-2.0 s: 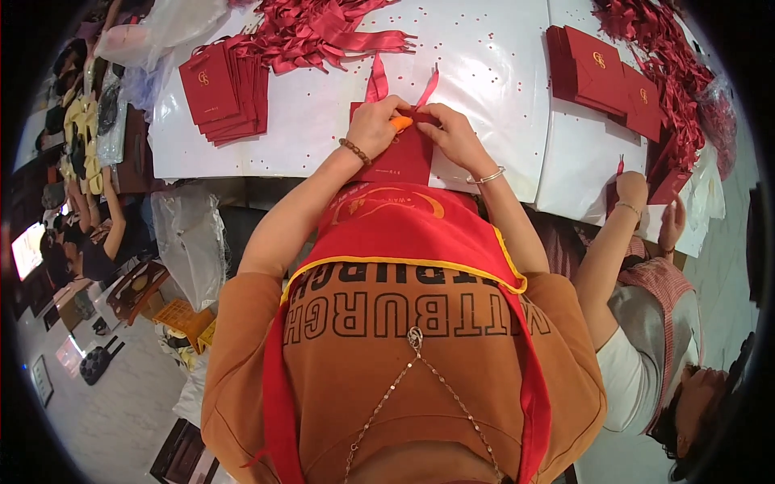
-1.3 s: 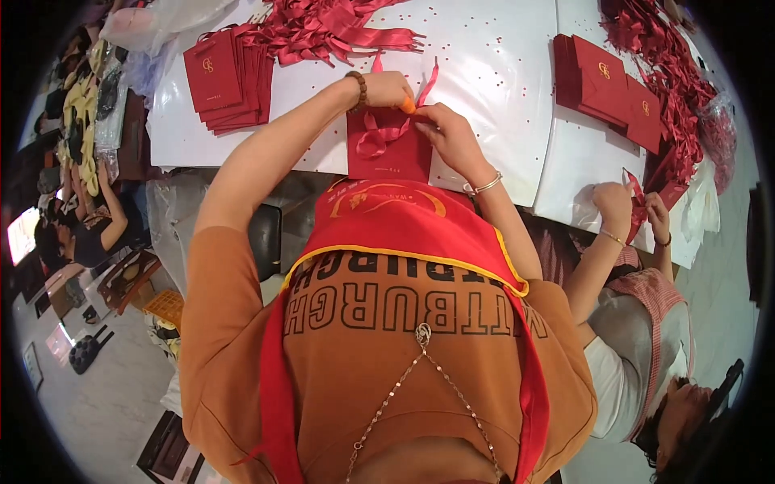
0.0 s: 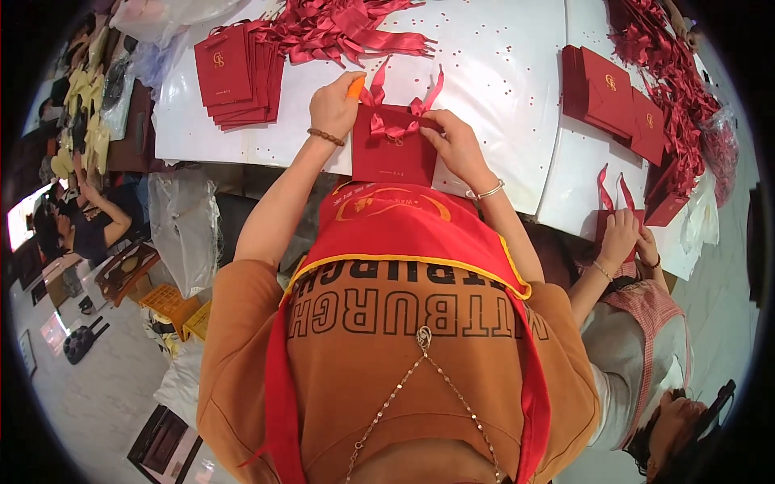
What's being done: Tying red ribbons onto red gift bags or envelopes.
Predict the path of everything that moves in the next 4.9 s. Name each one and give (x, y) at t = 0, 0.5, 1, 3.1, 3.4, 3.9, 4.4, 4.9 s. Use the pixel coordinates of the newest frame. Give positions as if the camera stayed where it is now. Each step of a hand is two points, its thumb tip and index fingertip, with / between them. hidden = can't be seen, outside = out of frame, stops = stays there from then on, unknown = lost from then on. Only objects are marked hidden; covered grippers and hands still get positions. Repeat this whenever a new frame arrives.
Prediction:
red satin ribbon handle: (395, 128) (393, 129) (402, 103) hidden hidden hidden hidden hidden
stack of red gift bags with ribbon handles: (239, 75) (239, 75) (239, 75) (238, 91) (236, 103) (232, 113) (239, 106) (253, 100)
left hand: (354, 87)/(361, 76) (419, 105)/(403, 109) (355, 42)/(360, 33) (244, 111)/(227, 78) (248, 122)/(227, 65) (230, 168)/(191, 110) (250, 128)/(225, 88) (252, 125)/(233, 89)
right hand: (425, 131)/(425, 116) (426, 124)/(427, 105) (415, 130)/(421, 103) (254, 165)/(237, 138) (263, 116)/(244, 52) (275, 112)/(248, 62) (275, 139)/(260, 57) (334, 84)/(325, 75)

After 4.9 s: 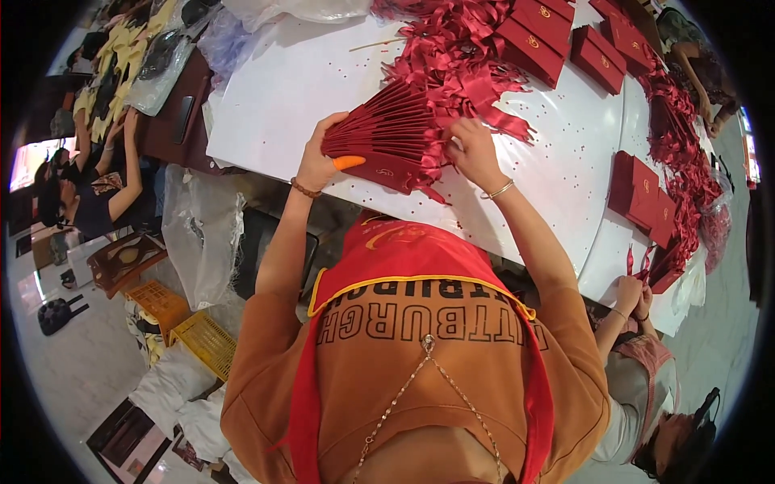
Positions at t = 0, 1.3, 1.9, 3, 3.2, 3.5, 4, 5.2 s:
stack of red gift bags with ribbon handles: (383, 139) (379, 149) (379, 139) (390, 141) (385, 143) (351, 141) (319, 169) (334, 191)
left hand: (362, 161)/(347, 115) (358, 157)/(339, 115) (368, 140)/(362, 112) (384, 149)/(378, 130) (377, 148)/(371, 128) (353, 147)/(340, 100) (303, 162)/(307, 146) (303, 191)/(327, 176)
right hand: (450, 146)/(444, 134) (400, 182)/(422, 111) (386, 156)/(394, 113) (403, 146)/(407, 131) (402, 143)/(406, 127) (390, 111)/(380, 98) (338, 122)/(343, 121) (357, 185)/(330, 133)

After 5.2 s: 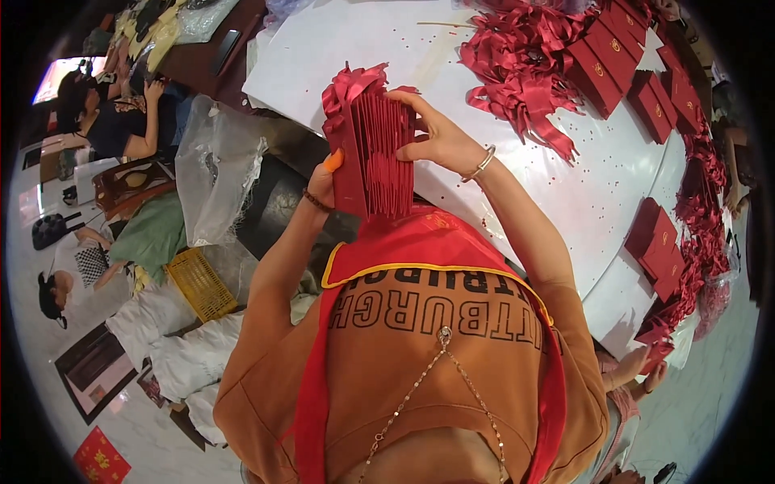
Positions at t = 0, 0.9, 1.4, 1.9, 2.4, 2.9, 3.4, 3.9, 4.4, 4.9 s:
stack of red gift bags with ribbon handles: (374, 155) (376, 176) (381, 180) (386, 175) (391, 177) (392, 174) (401, 180) (395, 176) (384, 160) (374, 135)
left hand: (339, 148)/(366, 139) (340, 171)/(364, 159) (342, 176)/(369, 160) unknown
right hand: (402, 155)/(387, 95) (413, 163)/(386, 127) (408, 153)/(391, 128) (426, 160)/(404, 125) (455, 102)/(458, 87) (438, 170)/(427, 133) (470, 98)/(468, 83) (404, 164)/(400, 115) (457, 58)/(466, 45) (393, 107)/(400, 97)

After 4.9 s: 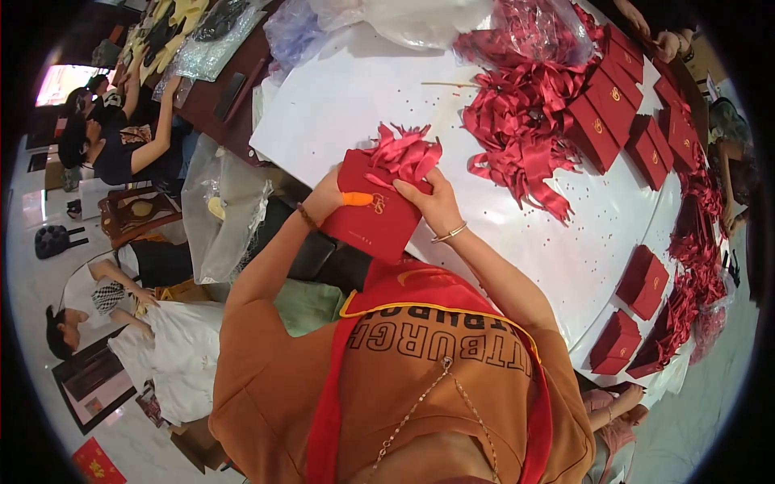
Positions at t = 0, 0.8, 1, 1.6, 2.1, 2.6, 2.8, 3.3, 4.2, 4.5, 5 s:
stack of red gift bags with ribbon handles: (378, 203) (339, 83) (345, 74) (346, 65) (341, 60) stops
pile of loose red ribbons: (518, 131) (518, 131) (518, 131) (518, 131) (518, 131) (518, 131) (518, 131) (502, 114) (485, 112) stops
stack of flat red gift bags: (592, 134) (592, 134) (592, 134) (592, 134) (592, 134) (592, 134) (592, 134) (592, 134) (582, 134) (584, 135) (572, 203)
left hand: (370, 194)/(377, 171) (333, 63)/(338, 66) (340, 53)/(340, 58) (317, 40)/(304, 30) (394, 249)/(394, 241) (465, 266)/(466, 258) (502, 225)/(508, 217) (502, 187)/(506, 163) (566, 122)/(562, 105) (566, 125)/(562, 107) (560, 197)/(564, 185)
right hand: (397, 184)/(403, 170) (402, 165)/(400, 159) (406, 170)/(403, 165) (415, 191)/(412, 183) (448, 244)/(446, 234) (539, 267)/(538, 257) (563, 264)/(562, 255) (552, 263)/(553, 256) (593, 134)/(592, 145) (587, 136)/(587, 131) (537, 256)/(531, 248)

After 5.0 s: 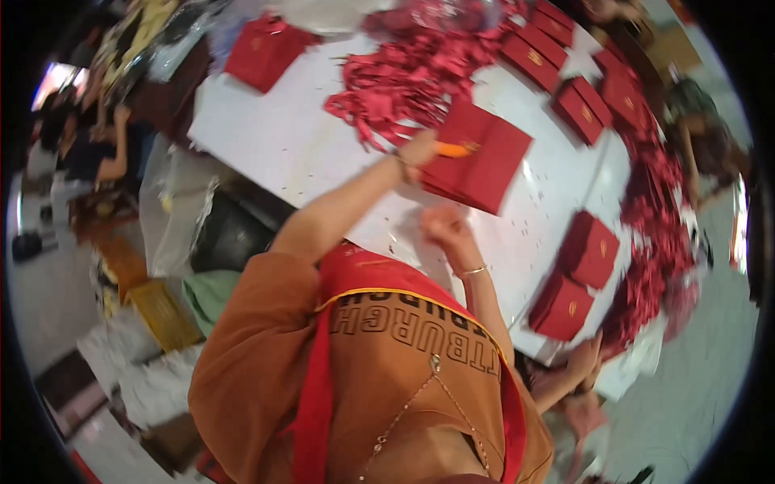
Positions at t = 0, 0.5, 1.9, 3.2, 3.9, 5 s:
stack of flat red gift bags: (475, 156) (424, 233) (431, 241) (431, 251) stops
left hand: (464, 153)/(472, 144) (430, 211)/(447, 187) (376, 93)/(387, 70) (423, 210)/(427, 206) (424, 208)/(425, 204) (424, 215)/(430, 207)
right hand: (446, 217)/(441, 210) (442, 215)/(458, 196) (438, 222)/(457, 200) (432, 221)/(436, 202) (432, 221)/(433, 203) (436, 222)/(441, 210)

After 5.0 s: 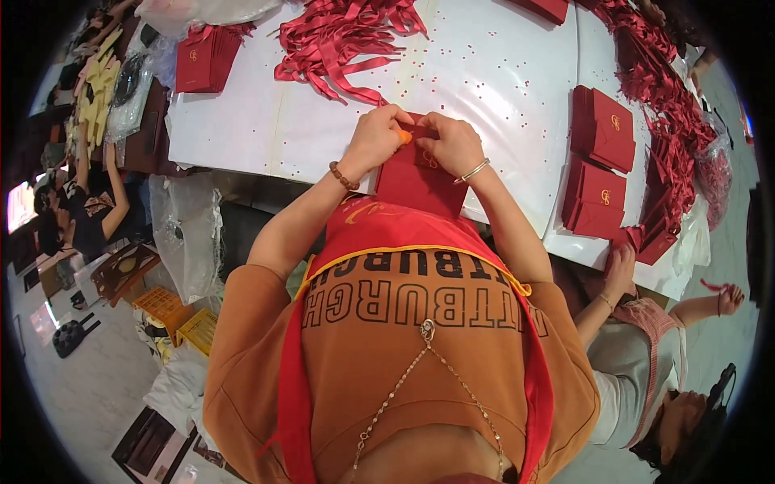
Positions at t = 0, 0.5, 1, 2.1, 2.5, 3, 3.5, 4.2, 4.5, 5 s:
red satin ribbon handle: (380, 102) (381, 105) (378, 100) (381, 103) (379, 102) (373, 96) (372, 97) (377, 102) (396, 136) (398, 139)
left hand: (405, 136)/(409, 127) (410, 132)/(414, 114) (407, 134)/(410, 116) (408, 130)/(411, 120) (406, 134)/(410, 122) (404, 134)/(402, 116) (407, 135)/(403, 116) (409, 131)/(408, 124) (408, 121)/(397, 117) (412, 109)/(408, 118)
right hand: (421, 140)/(423, 126) (422, 142)/(419, 124) (420, 142)/(419, 124) (420, 139)/(422, 125) (419, 142)/(414, 123) (418, 142)/(414, 124) (420, 142)/(419, 128) (416, 144)/(415, 126) (418, 147)/(429, 140) (409, 153)/(413, 144)

